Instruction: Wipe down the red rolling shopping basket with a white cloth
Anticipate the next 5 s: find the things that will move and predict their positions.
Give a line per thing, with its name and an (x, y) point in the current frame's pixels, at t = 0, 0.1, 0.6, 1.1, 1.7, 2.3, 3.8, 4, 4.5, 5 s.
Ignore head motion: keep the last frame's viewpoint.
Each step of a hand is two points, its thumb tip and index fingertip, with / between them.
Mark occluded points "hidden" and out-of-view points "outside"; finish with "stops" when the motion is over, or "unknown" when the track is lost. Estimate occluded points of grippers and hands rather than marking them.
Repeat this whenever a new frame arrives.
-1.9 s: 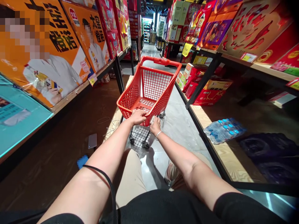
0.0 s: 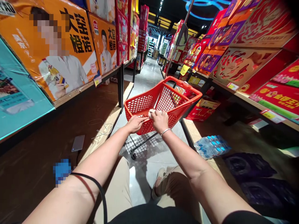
red rolling shopping basket: (160, 106) (162, 107) (168, 110) (166, 110) (164, 108) (165, 108) (161, 106) (162, 107) (161, 112) (162, 113)
white cloth: (152, 114) (148, 115) (174, 113) (170, 114) (152, 118) (148, 129) (160, 116) (172, 106) (163, 113) (175, 110)
left hand: (143, 122)/(147, 120) (144, 122)/(147, 122) (148, 122)/(149, 123) (147, 123)/(148, 124) (147, 122)/(148, 123) (146, 122)/(147, 123) (149, 116)/(148, 115) (148, 115)/(149, 115) (142, 114)/(144, 116) (150, 111)/(148, 113)
right hand: (154, 117)/(150, 115) (151, 122)/(146, 117) (178, 117)/(174, 114) (168, 113)/(168, 114) (152, 121)/(151, 118) (148, 131)/(144, 129) (161, 118)/(157, 115) (172, 108)/(170, 103) (164, 115)/(160, 114) (176, 112)/(172, 108)

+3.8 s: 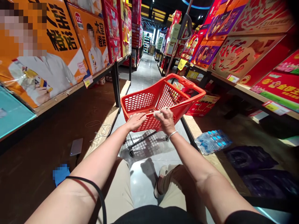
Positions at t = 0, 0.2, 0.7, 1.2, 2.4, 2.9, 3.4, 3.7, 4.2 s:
red rolling shopping basket: (159, 105) (160, 105) (159, 110) (159, 111) (162, 111) (165, 113) (167, 115) stops
white cloth: (158, 114) (170, 103) (161, 112) (173, 107) (153, 112) (155, 113) (180, 112) (173, 111) (171, 113)
left hand: (146, 116)/(146, 114) (145, 114)/(146, 114) (138, 114)/(141, 116) (147, 110)/(145, 112) (154, 119)/(149, 114) (148, 121)/(151, 113) (151, 118)/(153, 117) stops
right hand: (159, 117)/(155, 113) (170, 105)/(168, 100) (162, 114)/(157, 112) (174, 109)/(170, 106) (159, 106)/(156, 102) (153, 117)/(152, 109) (177, 120)/(172, 112) (171, 118)/(168, 112) (167, 116)/(167, 112)

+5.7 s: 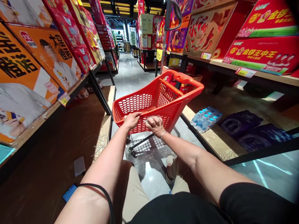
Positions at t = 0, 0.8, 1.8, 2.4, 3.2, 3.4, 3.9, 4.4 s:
red rolling shopping basket: (154, 105) (146, 107) (139, 110) (139, 112) (138, 112) (138, 113) (137, 110) (137, 111)
white cloth: (150, 123) (149, 126) (147, 110) (168, 98) (143, 117) (157, 116) (157, 134) (149, 129)
left hand: (139, 116)/(142, 114) (132, 117)/(134, 116) (139, 117)/(139, 114) (138, 117)/(139, 114) (134, 120)/(136, 114) (134, 118)/(135, 116) (134, 115)/(134, 117) (132, 115)/(134, 117)
right hand: (151, 127)/(144, 126) (149, 130)/(145, 129) (147, 113)/(143, 110) (169, 101)/(164, 95) (145, 124)/(140, 123) (156, 120)/(151, 119) (158, 136)/(154, 134) (149, 134)/(146, 133)

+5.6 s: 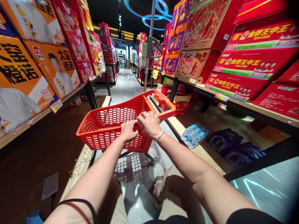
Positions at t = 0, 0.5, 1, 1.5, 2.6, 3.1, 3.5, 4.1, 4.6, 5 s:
red rolling shopping basket: (128, 123) (126, 125) (124, 125) (122, 125) (118, 123) (118, 126) (120, 127) (124, 128) (124, 127) (128, 126)
white cloth: (141, 121) (155, 120) (159, 118) (158, 120) (148, 111) (147, 104) (146, 98) (152, 111) (161, 115) (169, 118)
left hand: (140, 129)/(138, 123) (134, 124)/(135, 124) (131, 123)/(131, 125) (127, 122)/(125, 128) (140, 127)/(138, 124) (142, 133)/(140, 130) (141, 132)/(140, 129) (141, 133)/(141, 130) (140, 133)/(140, 130) (140, 131)/(142, 125)
right hand: (144, 123)/(140, 120) (152, 124)/(149, 120) (155, 123)/(152, 119) (154, 125)/(150, 121) (150, 117)/(142, 116) unknown

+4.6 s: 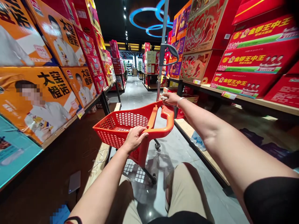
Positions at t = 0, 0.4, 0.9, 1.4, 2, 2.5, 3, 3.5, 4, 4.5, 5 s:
red rolling shopping basket: (133, 128) (137, 127) (139, 125) (138, 125) (143, 123) (147, 126) (147, 125) (144, 125) (141, 125) (140, 125) (136, 128)
white cloth: (165, 116) (173, 118) (166, 133) (172, 126) (166, 123) (174, 112) (177, 109) (154, 112) (155, 121) (174, 123) (170, 125)
left hand: (147, 133)/(148, 130) (147, 131)/(149, 126) (152, 133)/(156, 126) (150, 128)/(155, 128) (141, 124)/(147, 129) (144, 127)/(146, 126) (144, 130)/(143, 126) (136, 130)/(136, 126) (130, 127)/(134, 119) (137, 128)/(136, 117) (129, 127)/(129, 119)

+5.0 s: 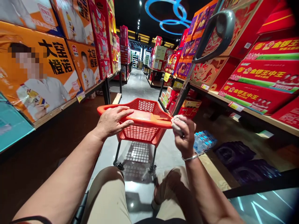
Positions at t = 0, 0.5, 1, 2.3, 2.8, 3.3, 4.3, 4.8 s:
red rolling shopping basket: (140, 122) (137, 121) (137, 122) (131, 122) (129, 125) (132, 125) (135, 120) (140, 118)
white cloth: (178, 126) (170, 119) (167, 123) (228, 44) outside (179, 29) (150, 131) (157, 116)
left hand: (133, 120)/(133, 111) (146, 126)/(146, 116) (139, 125)/(142, 116) (147, 135)/(153, 121) (149, 136)/(152, 123) (155, 128)/(155, 121) (139, 125)/(135, 122) (130, 119)/(127, 120)
right hand: (173, 127)/(172, 122) (168, 121)/(169, 115) (165, 127)/(166, 118) (218, 50)/(245, 28) outside (148, 41)/(166, 48) (149, 138)/(147, 134) (155, 119)/(155, 112)

